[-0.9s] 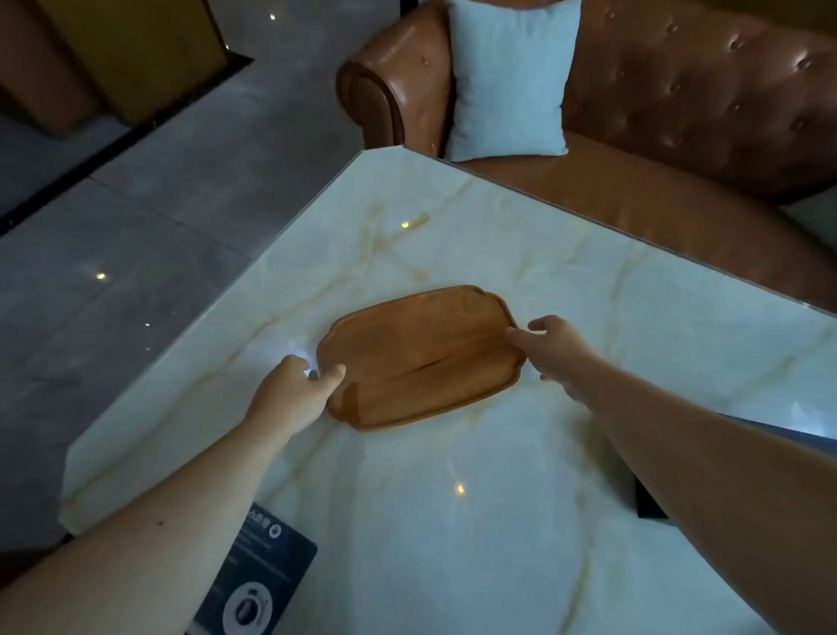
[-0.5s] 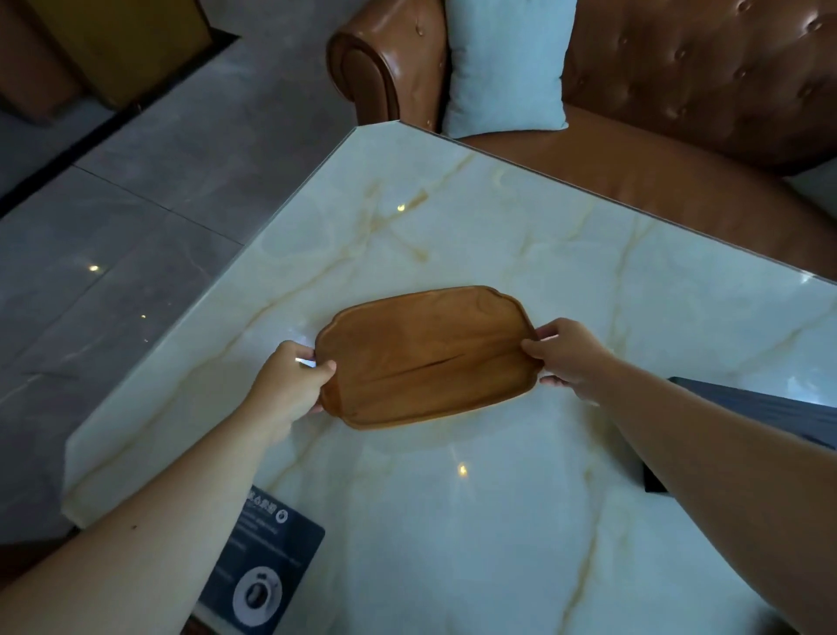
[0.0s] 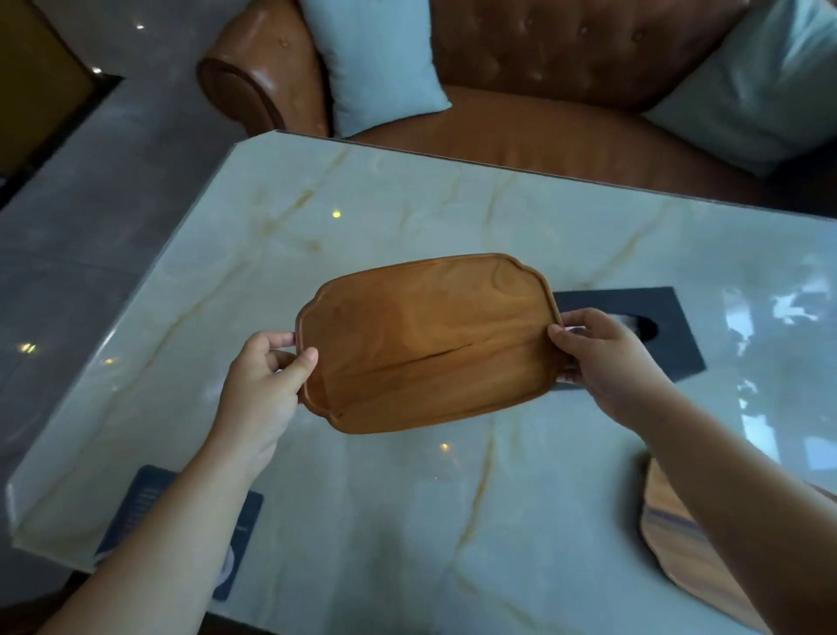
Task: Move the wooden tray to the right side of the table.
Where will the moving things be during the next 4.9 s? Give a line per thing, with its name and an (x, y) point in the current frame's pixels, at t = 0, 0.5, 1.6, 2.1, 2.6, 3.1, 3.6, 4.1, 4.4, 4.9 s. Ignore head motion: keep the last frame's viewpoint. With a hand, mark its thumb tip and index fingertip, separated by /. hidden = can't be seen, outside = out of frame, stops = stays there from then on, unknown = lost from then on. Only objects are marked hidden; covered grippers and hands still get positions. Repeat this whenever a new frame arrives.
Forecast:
brown scalloped wooden tray: (429, 343) (701, 427) (790, 553) (792, 555) (780, 551) outside outside outside outside outside
left hand: (315, 350)/(305, 337) (558, 382)/(557, 369) (660, 499)/(639, 453) (657, 500)/(639, 463) (659, 478)/(647, 480) (811, 503)/(789, 517) outside outside outside outside
right hand: (546, 327)/(547, 328) outside outside outside outside outside outside outside outside outside

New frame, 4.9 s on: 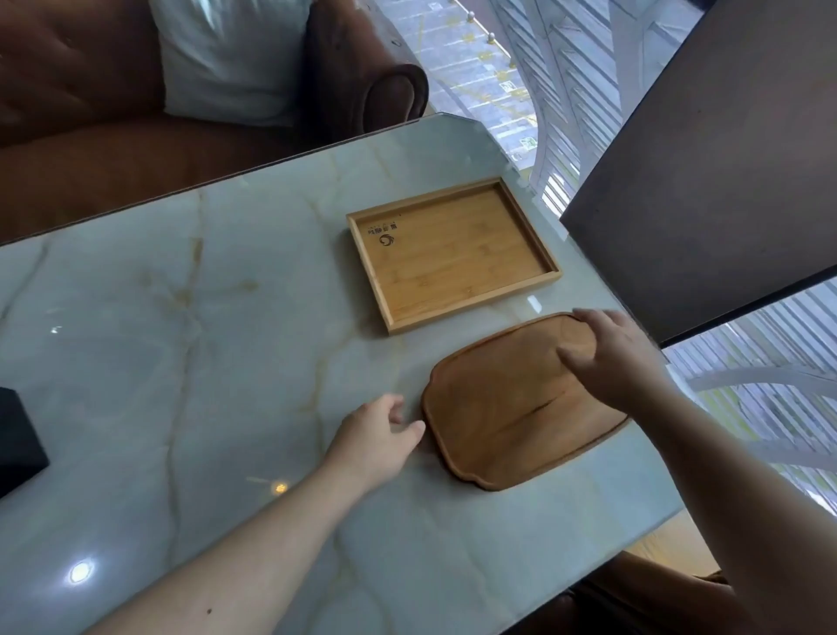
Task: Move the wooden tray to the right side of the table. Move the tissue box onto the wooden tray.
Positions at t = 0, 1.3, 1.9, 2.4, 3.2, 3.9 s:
black tissue box: (16, 443) (75, 423) (106, 421) (160, 400) (388, 291) (447, 256)
left hand: (420, 423)/(400, 400) outside outside outside (333, 347)/(295, 237) (430, 283)/(402, 197)
right hand: (556, 347)/(572, 310) outside outside (40, 496)/outside (419, 323)/(378, 214) (500, 271)/(461, 181)

